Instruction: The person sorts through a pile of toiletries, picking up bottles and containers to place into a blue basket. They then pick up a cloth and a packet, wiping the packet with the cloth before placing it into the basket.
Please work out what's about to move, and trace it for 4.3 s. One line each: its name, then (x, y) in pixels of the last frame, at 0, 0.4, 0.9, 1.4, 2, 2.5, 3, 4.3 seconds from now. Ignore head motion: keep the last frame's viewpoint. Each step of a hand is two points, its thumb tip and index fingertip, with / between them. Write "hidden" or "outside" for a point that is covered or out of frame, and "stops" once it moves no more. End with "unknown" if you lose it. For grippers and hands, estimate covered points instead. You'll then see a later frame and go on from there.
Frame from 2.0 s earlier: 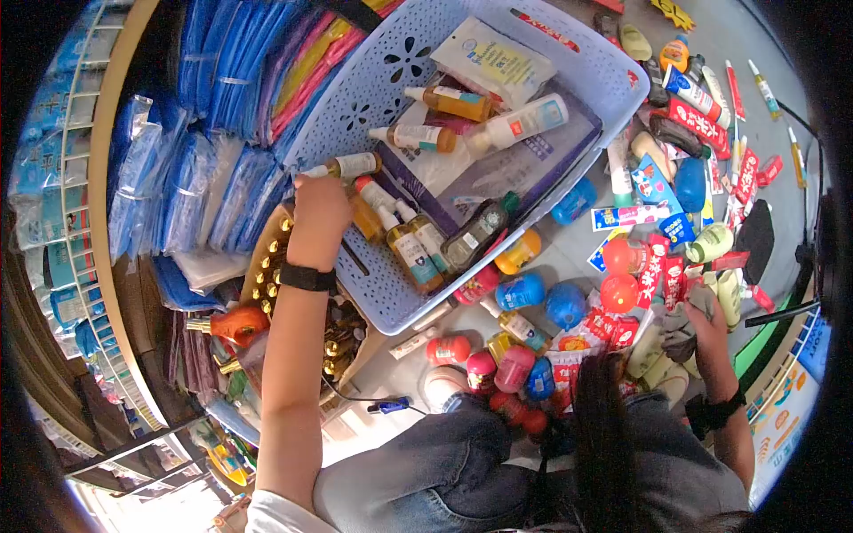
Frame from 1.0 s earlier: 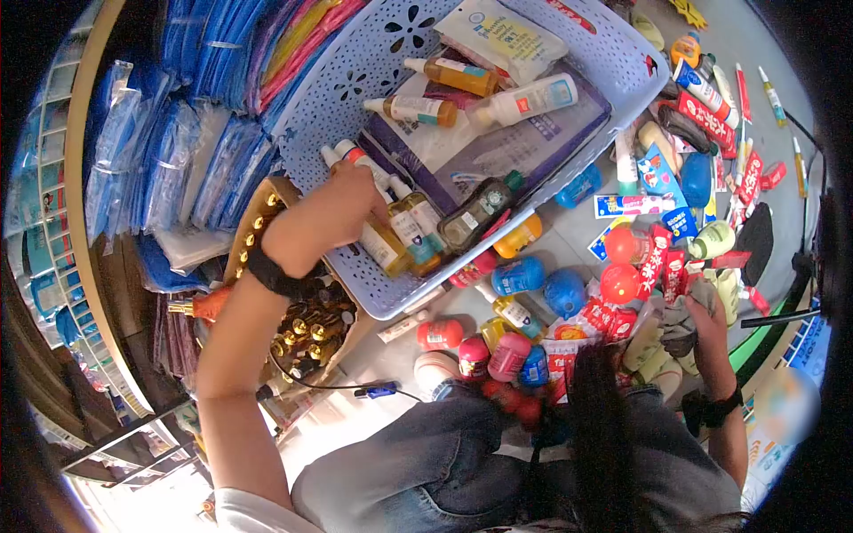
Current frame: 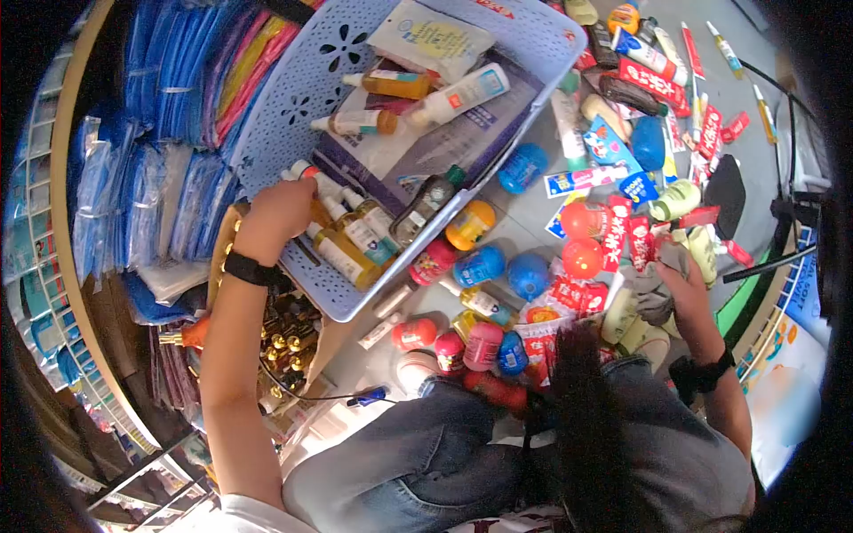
grey cloth: (653, 286) (655, 274) (631, 187) (620, 200) (621, 162) (625, 167) (622, 169) (623, 175)
left hand: (302, 203)/(308, 197) (358, 229)/(345, 229) (467, 322)/(463, 312) (482, 332)/(482, 321) (478, 332)/(474, 324) (474, 332)/(477, 324) (475, 333)/(476, 324) (475, 323)/(475, 317)
right hand: (660, 265)/(660, 243) (656, 261)/(661, 236) (633, 203)/(630, 170) (630, 214)/(614, 184) (631, 175)/(621, 140) (636, 180)/(634, 156) (633, 182)/(634, 160) (630, 180)/(625, 150)

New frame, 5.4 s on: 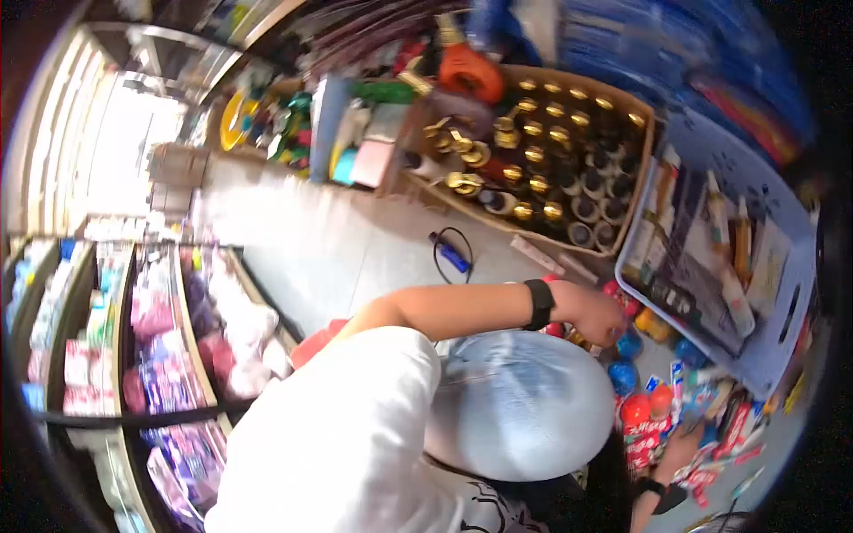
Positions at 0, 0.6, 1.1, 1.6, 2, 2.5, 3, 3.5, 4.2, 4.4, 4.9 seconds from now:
grey cloth: hidden hidden hidden hidden hidden hidden (699, 433) (707, 450) (697, 427) (702, 426) (672, 504)
red folding stool: (317, 344) (317, 344) (338, 354) (356, 363) (345, 359) (345, 359) hidden hidden (390, 387) (394, 376) (398, 373)
left hand: (605, 346)/(609, 338) (371, 321)/(377, 310) (335, 360)/(345, 326) (370, 371)/(385, 335) (317, 431)/(313, 412) (240, 392)/(245, 378) (317, 222)/(317, 224) (399, 268)/(401, 272) (411, 255)/(409, 253) (413, 266)/(411, 263) (435, 268)/(441, 264)
right hand: (684, 427)/(705, 416) (688, 413)/(705, 401) (686, 421)/(702, 410) (682, 416)/(703, 408) (685, 443)/(704, 433) (693, 438)/(706, 428) (696, 437)/(712, 427) (702, 456)/(717, 450) (696, 428)/(708, 428) (702, 427)/(715, 426) (665, 506)/(684, 505)

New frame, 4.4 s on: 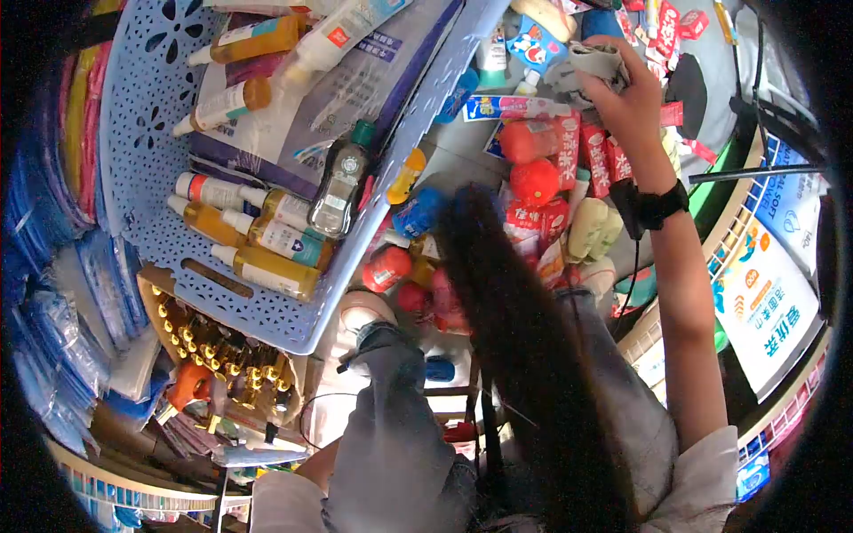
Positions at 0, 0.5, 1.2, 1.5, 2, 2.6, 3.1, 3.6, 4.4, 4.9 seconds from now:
grey cloth: (584, 73) (718, 190) (699, 474) (643, 473) (685, 447) (687, 413) (672, 415) (684, 387) (687, 428) (686, 456)
white, red and orange packet: hidden (549, 264) (549, 264) (549, 264) (549, 264) (549, 264) (554, 258) (602, 338) (653, 516) outside
left hand: (350, 440)/(352, 432) (354, 415)/(352, 402) (321, 435)/(324, 417) (282, 499)/(286, 488) outside (490, 291)/(490, 260) (555, 259)/(533, 235) (617, 346)/(605, 318) (699, 527)/(711, 504) unknown
right hand: (586, 73)/(588, 43) (714, 201)/(733, 167) (694, 483)/(704, 464) (646, 477)/(657, 465) (688, 449)/(707, 439) (692, 419)/(705, 400) (674, 420)/(689, 405) (683, 398)/(697, 376) (750, 485)/(760, 424) unknown

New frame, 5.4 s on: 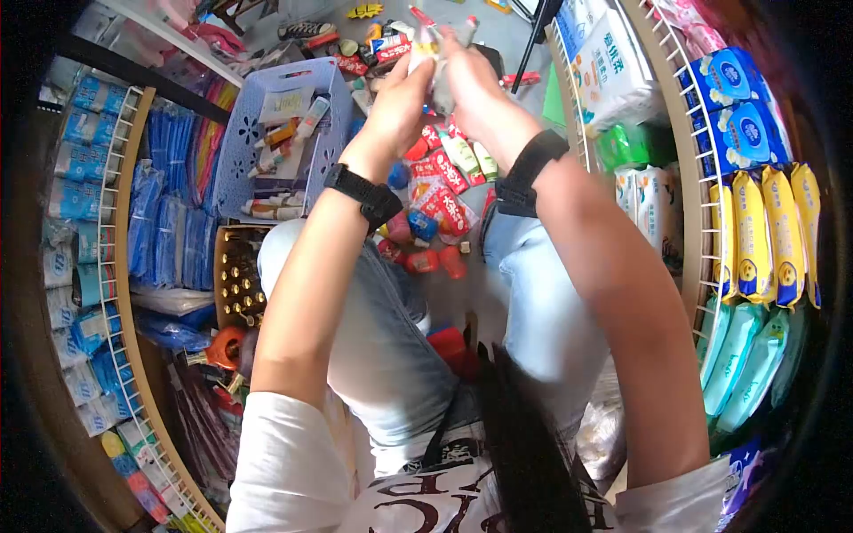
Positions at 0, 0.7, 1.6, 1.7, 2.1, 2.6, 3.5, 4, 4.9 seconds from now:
grey cloth: (444, 83) (439, 109) (474, 106) (481, 129) (499, 156) (483, 164) (425, 187) (450, 186) (421, 114)
white, red and orange packet: (422, 56) (377, 126) (265, 91) (273, 100) (288, 108) (287, 97) stops
white, red and orange packet: (425, 193) (425, 193) (425, 193) (425, 193) (425, 193) (425, 193) (425, 193) (428, 191) (420, 156)
left hand: (430, 58)/(440, 50) (365, 109)/(369, 115) (268, 102)/(266, 99) (284, 96)/(286, 99) (270, 97)/(267, 110) (287, 106)/(283, 104) (414, 191)/(407, 187) (435, 200)/(429, 197) (403, 123)/(425, 122)
right hand: (449, 31)/(435, 43) (452, 111)/(452, 109) (475, 103)/(470, 91) (485, 129)/(478, 120) (498, 160)/(492, 152) (489, 160)/(482, 151) (439, 192)/(434, 185) (458, 190)/(452, 179) (413, 124)/(405, 110)

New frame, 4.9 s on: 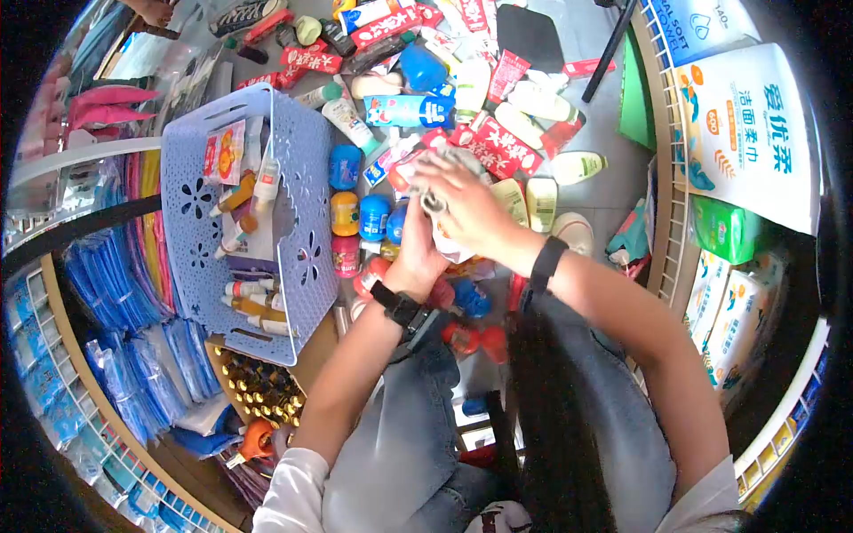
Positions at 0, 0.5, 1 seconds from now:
grey cloth: (446, 180) (457, 295) (506, 247)
white, red and orange packet: (446, 233) (424, 210) (186, 182)
left hand: (415, 184)/(451, 175) (392, 183)/(422, 174) (193, 194)/(177, 174)
right hand: (433, 200)/(417, 174) (459, 279)/(442, 280) (521, 219)/(507, 216)

